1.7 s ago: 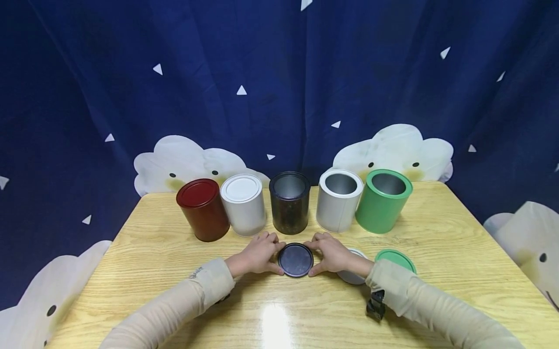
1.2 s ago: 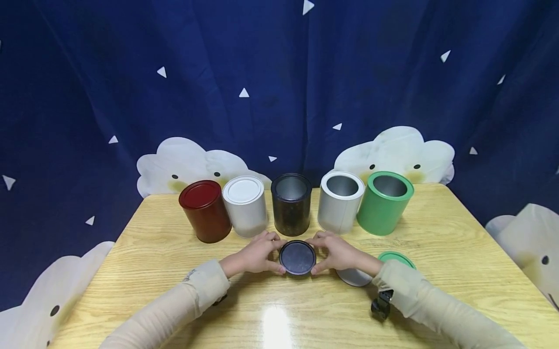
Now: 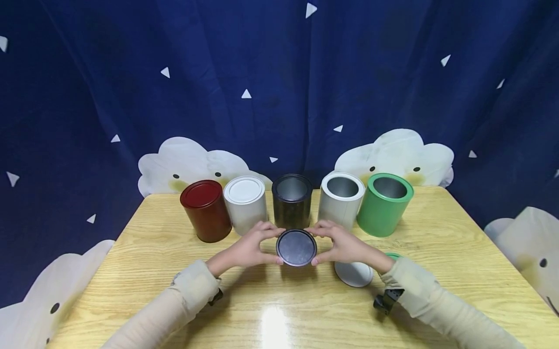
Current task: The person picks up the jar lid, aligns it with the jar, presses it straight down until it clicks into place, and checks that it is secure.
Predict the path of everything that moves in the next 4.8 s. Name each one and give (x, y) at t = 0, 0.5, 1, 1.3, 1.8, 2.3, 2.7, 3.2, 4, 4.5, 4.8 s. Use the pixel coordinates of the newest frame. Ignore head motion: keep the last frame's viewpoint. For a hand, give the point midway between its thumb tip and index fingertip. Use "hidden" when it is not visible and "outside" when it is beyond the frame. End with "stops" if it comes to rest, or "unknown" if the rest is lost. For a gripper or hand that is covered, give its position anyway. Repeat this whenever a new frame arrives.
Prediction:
black round lid: (296, 247) (296, 240) (298, 228) (298, 222) (297, 209) (296, 200) (295, 193) (292, 184) stops
left hand: (287, 246) (286, 239) (284, 227) (284, 222) (285, 211) (284, 202) (283, 194) (283, 185) stops
right hand: (310, 247) (310, 240) (312, 228) (312, 223) (312, 211) (310, 201) (309, 193) (307, 184) stops

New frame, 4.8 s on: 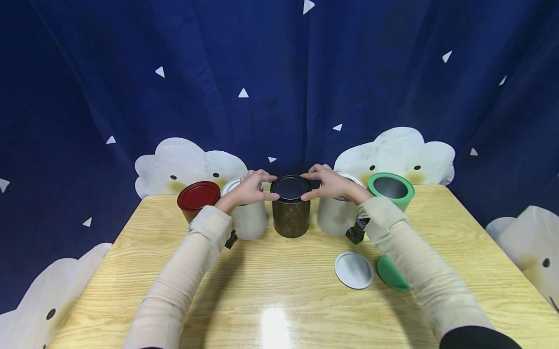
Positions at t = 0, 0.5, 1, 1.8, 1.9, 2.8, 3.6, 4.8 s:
left hand: (280, 188) (281, 186) (282, 189) (287, 189) (287, 188) (282, 186) (290, 206) (318, 239)
right hand: (304, 188) (304, 185) (303, 187) (300, 188) (300, 188) (307, 187) (327, 200) (363, 229)

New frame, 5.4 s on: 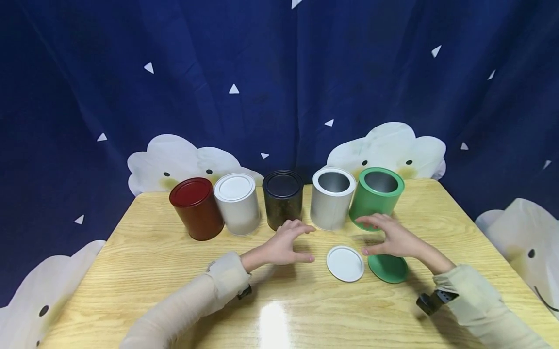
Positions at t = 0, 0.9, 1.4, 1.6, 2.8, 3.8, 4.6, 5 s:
white round lid: (345, 264) (345, 264) (345, 264) (343, 262) (339, 261) (344, 244) (343, 227) (342, 214)
left hand: (317, 244) (327, 258) (333, 258) (333, 259) (332, 258) (334, 241) (332, 225) (331, 212)
right hand: (361, 236) (360, 258) (356, 261) (353, 261) (351, 258) (357, 243) (356, 226) (356, 212)

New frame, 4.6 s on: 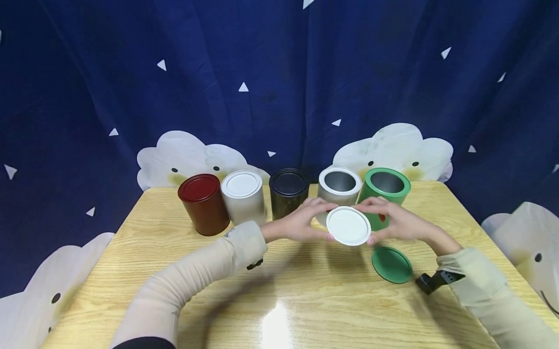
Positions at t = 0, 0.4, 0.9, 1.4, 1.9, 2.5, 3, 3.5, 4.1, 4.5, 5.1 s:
white round lid: (348, 226) (348, 212) (349, 191) (347, 179) (346, 173) (344, 175) (341, 177) stops
left hand: (338, 223) (337, 210) (335, 192) (334, 180) (335, 174) (334, 174) (333, 176) stops
right hand: (362, 225) (362, 211) (361, 192) (358, 180) (358, 174) (356, 175) (354, 178) stops

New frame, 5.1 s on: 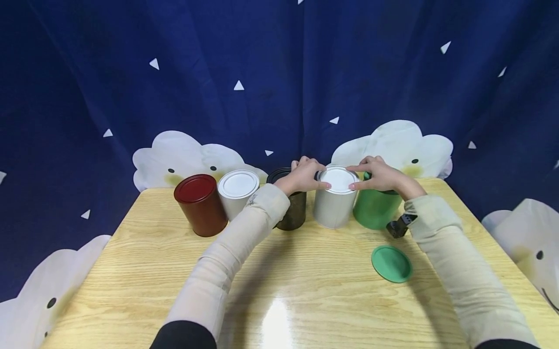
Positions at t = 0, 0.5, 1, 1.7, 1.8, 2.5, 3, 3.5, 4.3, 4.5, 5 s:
left hand: (331, 178) (332, 179) (331, 176) (342, 195) (344, 198) (359, 217) (371, 238) (372, 249) (378, 253) (378, 257) (381, 260)
right hand: (351, 178) (351, 179) (358, 179) (382, 193) (385, 195) (415, 214) (419, 237) (407, 258) (403, 262) stops

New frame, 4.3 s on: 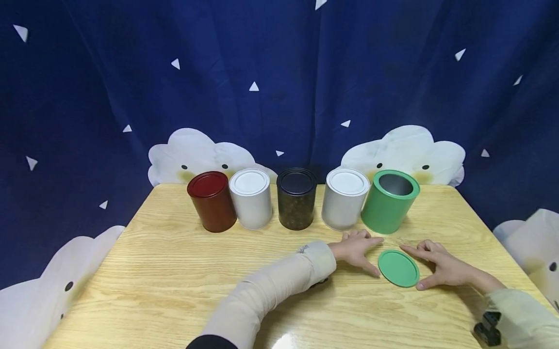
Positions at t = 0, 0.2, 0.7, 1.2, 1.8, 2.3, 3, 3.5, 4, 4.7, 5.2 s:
green round lid: (398, 268) (398, 268) (398, 267) (398, 265) (403, 258) (405, 244) (410, 234) (415, 224) (420, 209) (423, 184) (420, 171)
left hand: (385, 257) (385, 260) (388, 263) (389, 261) (393, 253) (393, 240) (396, 228) (401, 219) (405, 205) (408, 183) (405, 168)
right hand: (410, 266) (410, 266) (407, 266) (408, 265) (415, 256) (417, 244) (421, 234) (428, 224) (432, 209) (436, 185) (433, 171)

